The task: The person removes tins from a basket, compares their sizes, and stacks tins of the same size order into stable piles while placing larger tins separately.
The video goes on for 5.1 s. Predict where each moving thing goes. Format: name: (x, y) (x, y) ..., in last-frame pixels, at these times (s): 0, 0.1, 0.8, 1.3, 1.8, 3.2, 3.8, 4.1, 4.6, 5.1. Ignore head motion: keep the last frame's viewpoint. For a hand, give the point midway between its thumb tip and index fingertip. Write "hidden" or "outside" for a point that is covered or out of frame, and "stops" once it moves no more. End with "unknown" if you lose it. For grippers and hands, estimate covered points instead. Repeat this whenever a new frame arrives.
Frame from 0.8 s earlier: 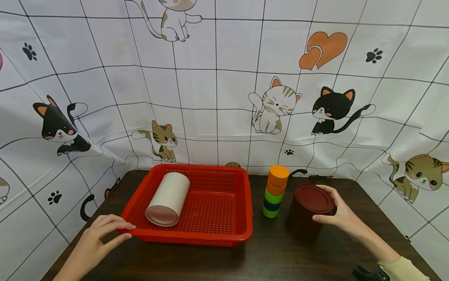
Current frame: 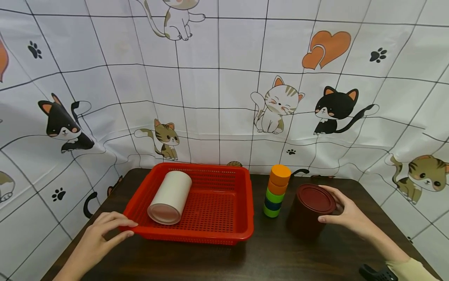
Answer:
right hand: (316, 199) (316, 200) (317, 199) (318, 199) (320, 194) (189, 175) (167, 197) (161, 207) (162, 213) (163, 213)

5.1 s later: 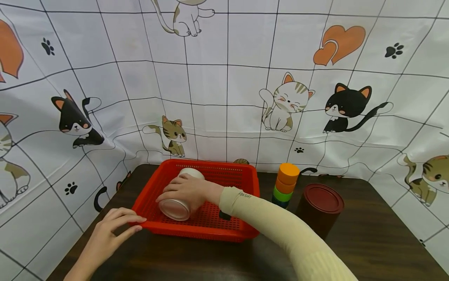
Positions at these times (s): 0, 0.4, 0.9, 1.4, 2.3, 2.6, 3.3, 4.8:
white lidded tin: (181, 194) (186, 194) (188, 194) (190, 192) (195, 176) (200, 169) (222, 149) (357, 147)
right hand: (170, 209) (175, 208) (175, 207) (175, 199) (189, 171) (197, 160) (223, 136) (362, 135)

